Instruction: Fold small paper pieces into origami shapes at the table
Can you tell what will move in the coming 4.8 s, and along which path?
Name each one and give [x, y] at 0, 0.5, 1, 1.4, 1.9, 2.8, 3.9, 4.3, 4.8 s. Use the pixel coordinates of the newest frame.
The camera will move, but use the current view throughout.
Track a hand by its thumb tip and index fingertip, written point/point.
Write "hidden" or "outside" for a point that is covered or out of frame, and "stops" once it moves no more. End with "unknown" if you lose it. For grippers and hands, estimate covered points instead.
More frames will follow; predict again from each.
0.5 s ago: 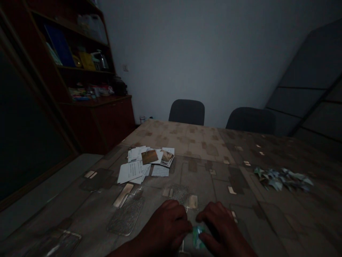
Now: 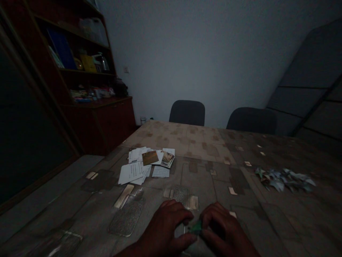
left hand: [192, 241]/[193, 226] [192, 227]/[190, 237] [190, 223]/[189, 236] [191, 238]/[195, 237] [191, 240]/[195, 237] [186, 240]/[197, 240] [190, 244]/[198, 245] [185, 236]/[197, 237] [193, 245]/[199, 239]
right hand: [203, 228]/[205, 234] [203, 226]/[205, 234] [204, 227]/[203, 232] [204, 233]/[204, 237] [205, 237]/[203, 240] [208, 231]/[208, 237] [206, 226]/[208, 235] [206, 228]/[208, 234] [211, 226]/[207, 226]

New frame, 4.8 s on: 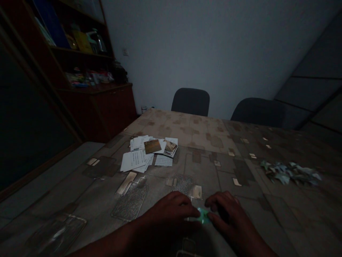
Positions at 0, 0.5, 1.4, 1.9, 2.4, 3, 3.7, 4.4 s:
left hand: [195, 230]/[201, 225] [196, 231]/[199, 218] [193, 225]/[199, 224] [200, 209]/[198, 212] [202, 218]/[197, 223] [197, 218]/[197, 215] [197, 218]/[197, 214] [195, 210]/[197, 209]
right hand: [213, 213]/[209, 213] [208, 222]/[204, 222] [211, 219]/[210, 226] [206, 215]/[206, 221] [205, 214]/[207, 220] [206, 224]/[205, 226] [210, 226]/[208, 232] [213, 223]/[203, 228]

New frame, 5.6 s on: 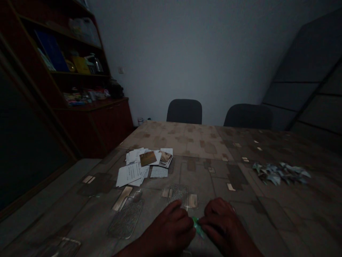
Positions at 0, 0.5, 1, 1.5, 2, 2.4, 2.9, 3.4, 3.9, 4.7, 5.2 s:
left hand: [192, 232]/[193, 234] [194, 235]/[197, 235] [194, 234]/[197, 235] [192, 238]/[195, 236] [188, 235]/[194, 238] [187, 235]/[190, 238] [193, 237]/[196, 235] [194, 240]/[199, 236] unknown
right hand: [202, 226]/[200, 229] [201, 228]/[199, 224] [201, 219]/[203, 223] [203, 225]/[202, 223] [208, 230]/[203, 223] [205, 232]/[202, 224] [207, 231]/[202, 230] [203, 228]/[200, 230] [203, 230]/[199, 227] [207, 231]/[200, 228] [204, 230]/[200, 225]

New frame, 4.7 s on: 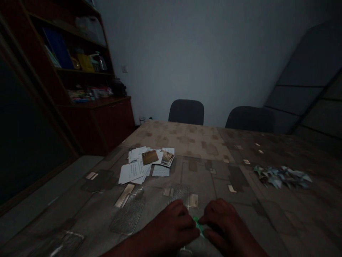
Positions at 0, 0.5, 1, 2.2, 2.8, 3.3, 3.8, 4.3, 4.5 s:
green origami paper: [199, 226] [198, 225] [197, 225] [196, 238] [197, 237] [197, 220] [199, 227] stops
left hand: [195, 238]/[200, 236] [195, 238]/[200, 237] [190, 232]/[197, 234] [188, 226]/[190, 226] [185, 222]/[186, 226] [197, 226]/[197, 223] [196, 225]/[193, 231] [200, 235]/[194, 232] [201, 234]/[194, 230]
right hand: [207, 232]/[201, 228] [204, 230]/[201, 225] [201, 226]/[198, 220] [204, 237]/[200, 231] [204, 245]/[198, 233] [205, 221]/[208, 227] [203, 225]/[205, 233] [205, 227]/[209, 236] [205, 229]/[208, 236]

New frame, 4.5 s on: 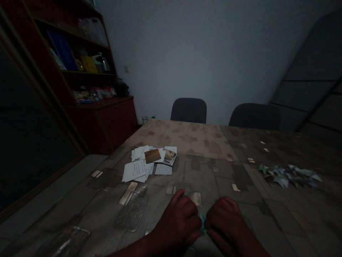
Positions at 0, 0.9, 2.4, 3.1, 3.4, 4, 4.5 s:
green origami paper: [203, 223] [203, 220] [202, 217] [203, 218] [201, 216] [203, 219] [202, 219]
left hand: [204, 232]/[197, 228] [199, 226]/[201, 226] [197, 230]/[200, 227] [198, 230]/[202, 227] [198, 230]/[202, 226] [199, 228]/[198, 225] [197, 225]/[198, 224]
right hand: [208, 227]/[211, 234] [208, 222]/[209, 227] [206, 223]/[204, 226] [206, 225]/[205, 230] [216, 227]/[205, 229] [205, 223]/[205, 223] [207, 220]/[206, 224]

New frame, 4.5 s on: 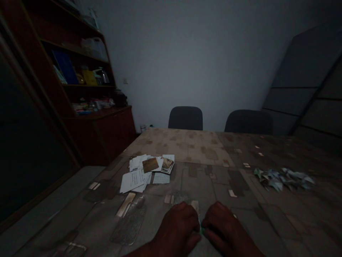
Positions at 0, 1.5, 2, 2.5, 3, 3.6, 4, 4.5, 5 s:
green origami paper: [201, 229] [201, 231] [199, 224] [199, 222] [201, 219] [203, 220] [205, 220] [204, 222] [202, 224]
left hand: [197, 235]/[197, 234] [202, 233]/[198, 238] [195, 230]/[196, 225] [198, 231]/[196, 222] [202, 223]/[194, 224] [203, 218]/[196, 227] [205, 217]/[198, 227] [204, 218]/[196, 223] [202, 220]/[194, 227]
right hand: [206, 230]/[205, 234] [205, 233]/[207, 239] [203, 229]/[205, 237] [206, 229]/[201, 229] [209, 226]/[202, 220] [210, 226]/[204, 214] [212, 227]/[205, 217] [209, 221]/[206, 218] [210, 228]/[201, 219]

